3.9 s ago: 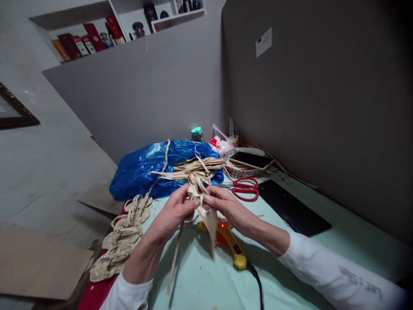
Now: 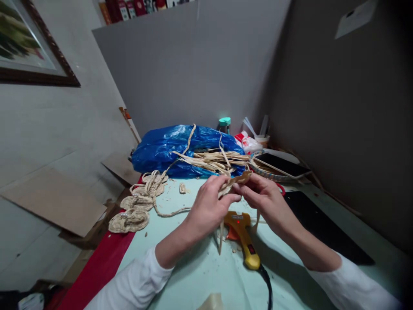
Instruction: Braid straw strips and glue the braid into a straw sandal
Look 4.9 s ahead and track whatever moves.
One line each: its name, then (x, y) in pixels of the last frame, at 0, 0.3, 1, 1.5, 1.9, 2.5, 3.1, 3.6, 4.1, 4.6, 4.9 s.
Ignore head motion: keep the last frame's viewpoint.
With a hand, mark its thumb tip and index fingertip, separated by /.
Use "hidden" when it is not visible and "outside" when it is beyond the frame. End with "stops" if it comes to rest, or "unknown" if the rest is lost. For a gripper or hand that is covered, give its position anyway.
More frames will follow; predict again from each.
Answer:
straw strips partly plaited into a short braid: (231, 186) (234, 187) (231, 186) (235, 187) (239, 182) (236, 181) (234, 183) (227, 182) (223, 187) (247, 199) (244, 191)
left hand: (236, 195)/(237, 188) (228, 194)/(234, 203) (230, 188)/(229, 198) (231, 186)/(231, 197) (234, 194)/(234, 199) (236, 203)/(235, 187) (236, 186)/(238, 187) (229, 182)/(231, 182) (231, 182)/(230, 188) (252, 202)/(245, 217) (248, 192)/(253, 208)
right hand: (233, 185)/(234, 189) (230, 189)/(233, 195) (231, 190)/(231, 193) (238, 181)/(247, 199) (241, 180)/(240, 196) (238, 181)/(233, 186) (236, 189)/(232, 180) (232, 190)/(231, 197) (231, 201)/(229, 203) (240, 183)/(249, 194) (250, 182)/(244, 187)

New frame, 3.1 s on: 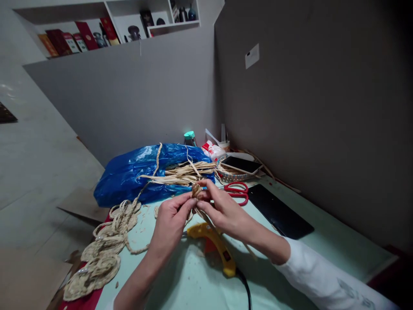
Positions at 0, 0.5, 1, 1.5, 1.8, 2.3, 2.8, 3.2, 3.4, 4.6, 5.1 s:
straw strips partly plaited into a short braid: (196, 196) (192, 196) (185, 203) (209, 209) (203, 203) (209, 208) (196, 199) (197, 201) (197, 202) (201, 192) (206, 191)
left hand: (198, 199)/(203, 199) (192, 196)/(196, 195) (192, 196)/(193, 203) (214, 210)/(211, 227) (207, 203)/(214, 217) (214, 210)/(210, 227) (199, 202)/(199, 199) (199, 207)/(199, 207) (198, 205)/(199, 209) (201, 210)/(203, 207) (206, 208)/(208, 206)
right hand: (198, 202)/(193, 194) (196, 203)/(198, 210) (192, 216)/(193, 218) (199, 195)/(210, 204) (205, 193)/(202, 199) (201, 191)/(211, 203) (195, 202)/(199, 210) (195, 201)/(203, 225) (195, 202)/(203, 224) (201, 194)/(202, 209) (203, 189)/(204, 203)

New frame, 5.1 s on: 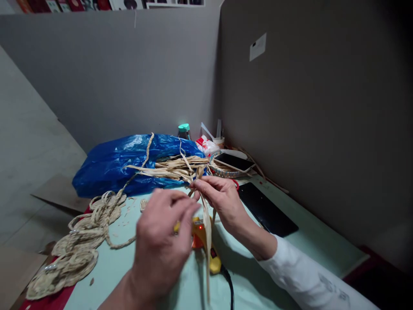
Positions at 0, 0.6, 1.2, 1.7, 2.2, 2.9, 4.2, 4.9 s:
straw strips partly plaited into a short braid: (197, 186) (183, 189) (176, 190) (198, 197) (189, 192) (190, 187) (179, 189) (188, 197)
left hand: (196, 204)/(199, 202) (179, 191)/(185, 188) (182, 191)/(183, 197) (201, 200)/(201, 214) (191, 196)/(193, 203) (183, 203)/(185, 212) (178, 192)/(182, 192) (188, 195)/(190, 209)
right hand: (194, 183)/(195, 199) (191, 194)/(190, 196) (182, 228)/(180, 238) (194, 184)/(202, 194) (183, 195)/(187, 200) (189, 192)/(190, 211) (189, 203)/(191, 211) (190, 188)/(192, 193)

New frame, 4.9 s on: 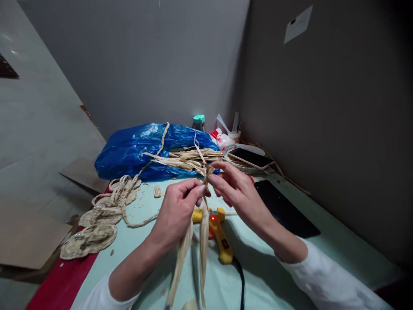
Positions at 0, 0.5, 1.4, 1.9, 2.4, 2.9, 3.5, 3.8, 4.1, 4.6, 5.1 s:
straw strips partly plaited into a short braid: (206, 187) (213, 189) (210, 177) (213, 175) (201, 182) (197, 180) (214, 191) (214, 188) (202, 182) (205, 182) (209, 180)
left hand: (205, 185)/(206, 199) (214, 192)/(214, 209) (196, 191)/(203, 195) (217, 205)/(217, 215) (204, 182)/(205, 195) (198, 182)/(201, 191) (218, 196)/(218, 210) (215, 194)/(219, 200) (205, 187)/(207, 188) (198, 186)/(201, 190) (208, 205)/(215, 204)
right hand: (209, 178)/(210, 184) (213, 171)/(214, 183) (210, 178)/(203, 187) (212, 173)/(210, 178) (205, 187)/(203, 183) (201, 218)/(192, 221) (212, 174)/(216, 188) (215, 170)/(216, 183) (198, 189)/(198, 190) (205, 181)/(210, 201) (209, 178)/(202, 183)

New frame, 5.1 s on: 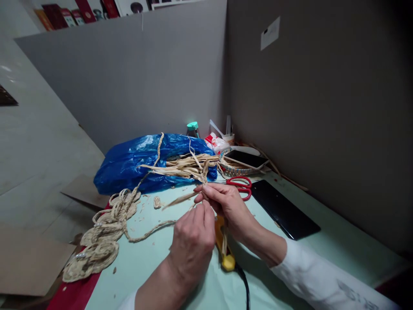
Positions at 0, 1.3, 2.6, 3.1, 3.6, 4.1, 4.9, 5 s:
straw strips partly plaited into a short braid: (203, 187) (190, 184) (200, 185) (204, 184) (205, 184) (199, 187) (189, 190) (189, 189)
left hand: (204, 213)/(211, 211) (190, 192)/(198, 197) (191, 196)/(197, 192) (197, 204)/(201, 207) (204, 207)/(208, 201) (198, 190)/(202, 186) (195, 191)/(197, 196) (196, 192)/(197, 199)
right hand: (202, 186)/(196, 191) (204, 223)/(189, 213) (198, 200)/(202, 200) (204, 195)/(205, 188) (201, 187)/(200, 185) (198, 193)/(199, 187) (202, 222)/(193, 225) (198, 220)/(196, 227)

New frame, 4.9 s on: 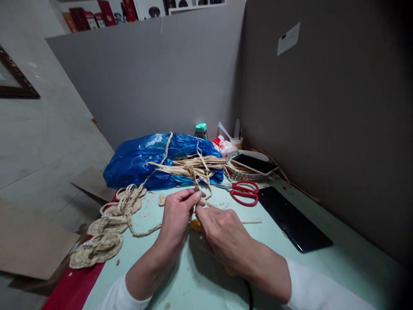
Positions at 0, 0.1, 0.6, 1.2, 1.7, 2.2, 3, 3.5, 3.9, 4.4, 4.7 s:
straw strips partly plaited into a short braid: (197, 190) (197, 189) (223, 199) (204, 190) (212, 184) (213, 182) (205, 186) (200, 184) (207, 185) (224, 197) (204, 183)
left hand: (203, 191)/(205, 197) (204, 192)/(204, 200) (224, 210)/(228, 215) (205, 193)/(203, 187) (199, 194)/(202, 200) (213, 211)/(216, 211) (206, 196)/(207, 209) (204, 190)/(208, 197) (207, 193)/(207, 205) (228, 209)/(231, 221) (207, 192)/(207, 198)
right hand: (208, 223)/(199, 225) (204, 221)/(202, 228) (222, 176)/(222, 192) (203, 195)/(205, 207) (211, 187)/(208, 200) (212, 188)/(207, 197) (212, 198)/(211, 199) (204, 218)/(195, 208) (217, 179)/(216, 185) (225, 172)/(222, 188) (202, 196)/(202, 203)

